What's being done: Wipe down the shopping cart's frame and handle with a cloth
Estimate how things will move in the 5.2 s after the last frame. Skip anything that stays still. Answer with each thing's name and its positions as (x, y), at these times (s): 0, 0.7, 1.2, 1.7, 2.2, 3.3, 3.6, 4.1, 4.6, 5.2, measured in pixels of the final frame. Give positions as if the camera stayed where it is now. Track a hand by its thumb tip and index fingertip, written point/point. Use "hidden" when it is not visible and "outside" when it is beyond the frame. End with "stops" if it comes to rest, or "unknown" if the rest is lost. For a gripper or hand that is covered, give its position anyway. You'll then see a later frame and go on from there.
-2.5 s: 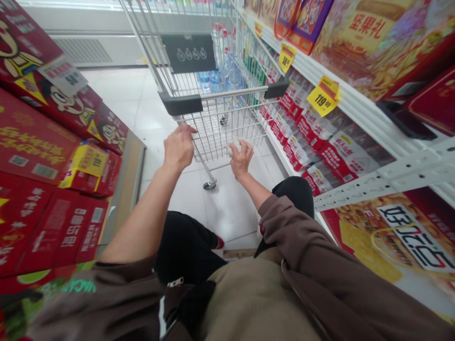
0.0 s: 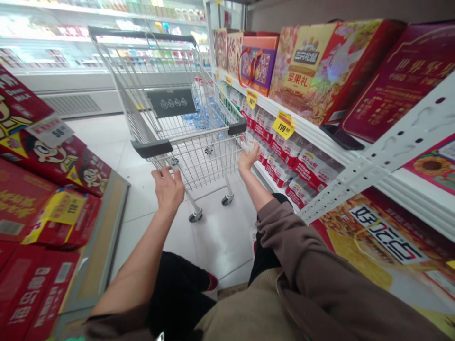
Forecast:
metal wire shopping cart: (181, 118) (177, 119) (179, 120) (176, 121) (173, 125) (163, 127) (149, 127) (134, 135) (124, 136) (115, 144)
white cloth: (250, 148) (213, 148) (209, 136) (233, 131) (238, 138) (234, 143) (232, 145) (256, 139) (258, 133) (248, 135)
left hand: (179, 172)/(173, 166) (162, 160)/(148, 146) (152, 149)/(152, 145) (179, 150)/(176, 153) (210, 157)/(210, 154) (199, 139)/(193, 140) (206, 140)/(199, 141) (232, 137)/(222, 139) (189, 132)/(186, 136) (198, 135)/(193, 141)
right hand: (246, 152)/(248, 142) (218, 156)/(212, 145) (217, 143)/(206, 130) (241, 141)/(229, 126) (247, 145)/(234, 133) unknown

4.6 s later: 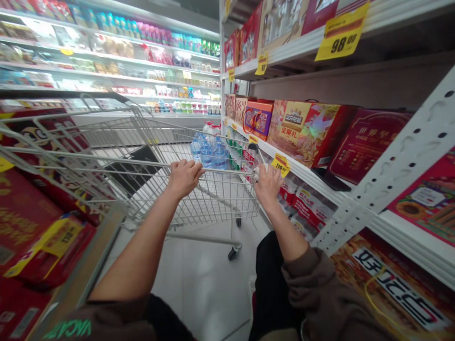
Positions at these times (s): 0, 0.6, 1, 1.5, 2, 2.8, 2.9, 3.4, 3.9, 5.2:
metal wire shopping cart: (153, 172) (146, 179) (149, 175) (151, 176) (158, 175) (158, 174) (157, 176) (155, 177) (143, 181) (154, 182)
white cloth: (259, 172) (250, 174) (224, 169) (258, 166) (250, 165) (260, 167) (264, 165) (242, 168) (222, 169) (240, 163)
left hand: (202, 170)/(199, 173) (210, 173)/(205, 178) (215, 172)/(212, 176) (189, 171)/(185, 169) (199, 166)/(196, 172) (195, 168)/(192, 174) (195, 168)/(192, 173) (196, 168)/(193, 174) (195, 172)/(196, 171) (148, 175)/(151, 174)
right hand: (262, 180)/(257, 167) (255, 179)/(247, 167) (228, 177)/(221, 165) (259, 171)/(256, 161) (252, 172)/(247, 159) (262, 172)/(259, 160) (264, 171)/(263, 161) (245, 176)/(240, 162) (227, 177)/(221, 163) (241, 169)/(238, 157)

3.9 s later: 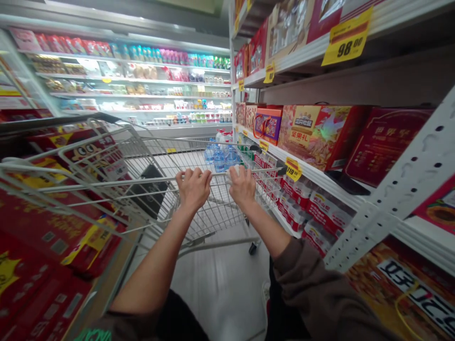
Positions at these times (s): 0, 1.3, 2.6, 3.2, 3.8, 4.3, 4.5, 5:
metal wire shopping cart: (167, 185) (175, 186) (180, 188) (174, 185) (169, 184) (158, 183) (156, 184) (160, 184)
white cloth: (234, 173) (251, 167) (234, 171) (192, 180) (139, 190) (5, 176) (52, 173) (16, 194)
left hand: (210, 176)/(210, 176) (171, 180)/(173, 179) (171, 188)/(180, 176) (142, 193)/(147, 177) outside outside outside outside
right hand: (238, 181)/(233, 168) (252, 174)/(249, 162) (235, 179)/(231, 165) (195, 186)/(187, 174) (146, 200)/(135, 180) (28, 192)/outside (66, 190)/(33, 161) (49, 206)/outside

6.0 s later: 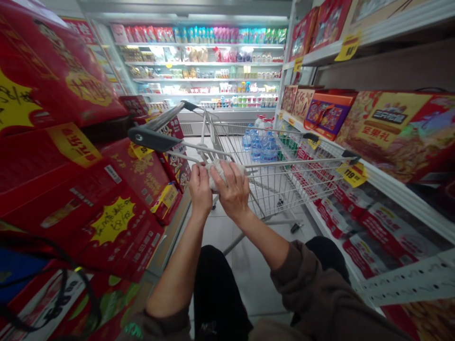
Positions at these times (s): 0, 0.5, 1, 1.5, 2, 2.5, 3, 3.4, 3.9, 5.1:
white cloth: (219, 174) (228, 181) (235, 189) (237, 189) (239, 182) (241, 178) (252, 182) (253, 187) (257, 192) (272, 185)
left hand: (201, 166)/(206, 168) (215, 173)/(202, 163) (218, 176)/(201, 161) (212, 177)/(191, 164) (203, 179)/(184, 167) (234, 173)/(242, 165) (229, 179)/(238, 168) (218, 179)/(227, 171) (207, 178)/(217, 174) (267, 163)/(266, 168)
right hand: (223, 182)/(213, 172) (229, 186)/(223, 175) (235, 189)/(228, 180) (238, 190)/(232, 181) (242, 188)/(234, 180) (241, 184)/(234, 177) (255, 185)/(246, 178) (258, 189)/(247, 184) (258, 196)/(250, 191) (276, 185)/(269, 178)

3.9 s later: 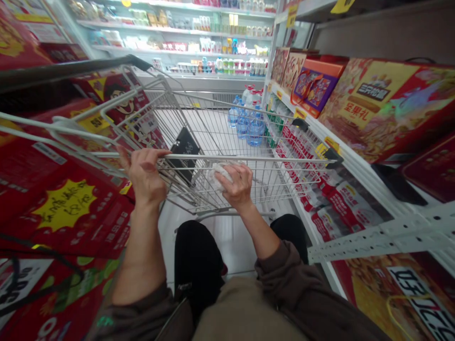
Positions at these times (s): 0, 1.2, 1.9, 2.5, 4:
metal wire shopping cart: (199, 147) (204, 139) (205, 138) (207, 140) (212, 145)
white cloth: (223, 176) (241, 168) (251, 162) (259, 162) (278, 166)
left hand: (145, 163)/(172, 157) (232, 144)/(234, 150) (227, 143)/(231, 149) (222, 139)/(225, 148) (274, 140)/(271, 150)
right hand: (224, 180)/(214, 175) (245, 167)/(238, 160) (255, 164)/(247, 157) (260, 165)/(254, 158) (279, 167)/(275, 161)

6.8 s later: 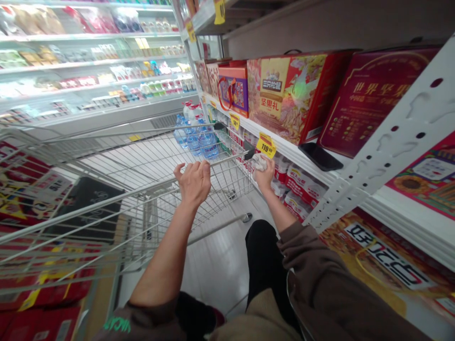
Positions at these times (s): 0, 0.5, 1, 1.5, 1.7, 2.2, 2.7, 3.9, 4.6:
metal wire shopping cart: (139, 194) (142, 192) (139, 194) (137, 196) (136, 198) (133, 198) (129, 201) (122, 202) (122, 201)
white cloth: (259, 163) (255, 166) (256, 165) (244, 166) (235, 172) (226, 181) (222, 181) (230, 179) (220, 179)
left hand: (206, 166)/(211, 168) (206, 166)/(210, 169) (206, 166)/(210, 169) (207, 167)/(211, 168) (209, 167)/(212, 165) (175, 190)/(170, 174) (180, 189)/(175, 174) (181, 189)/(176, 173) (162, 209)/(149, 197)
right hand: (257, 167)/(258, 157) (254, 171)/(250, 161) (257, 172)/(260, 159) (245, 176)/(243, 163) (237, 179)/(235, 166) (231, 183)/(229, 167) (228, 183)/(225, 169) (235, 182)/(230, 169) (223, 184)/(220, 171)

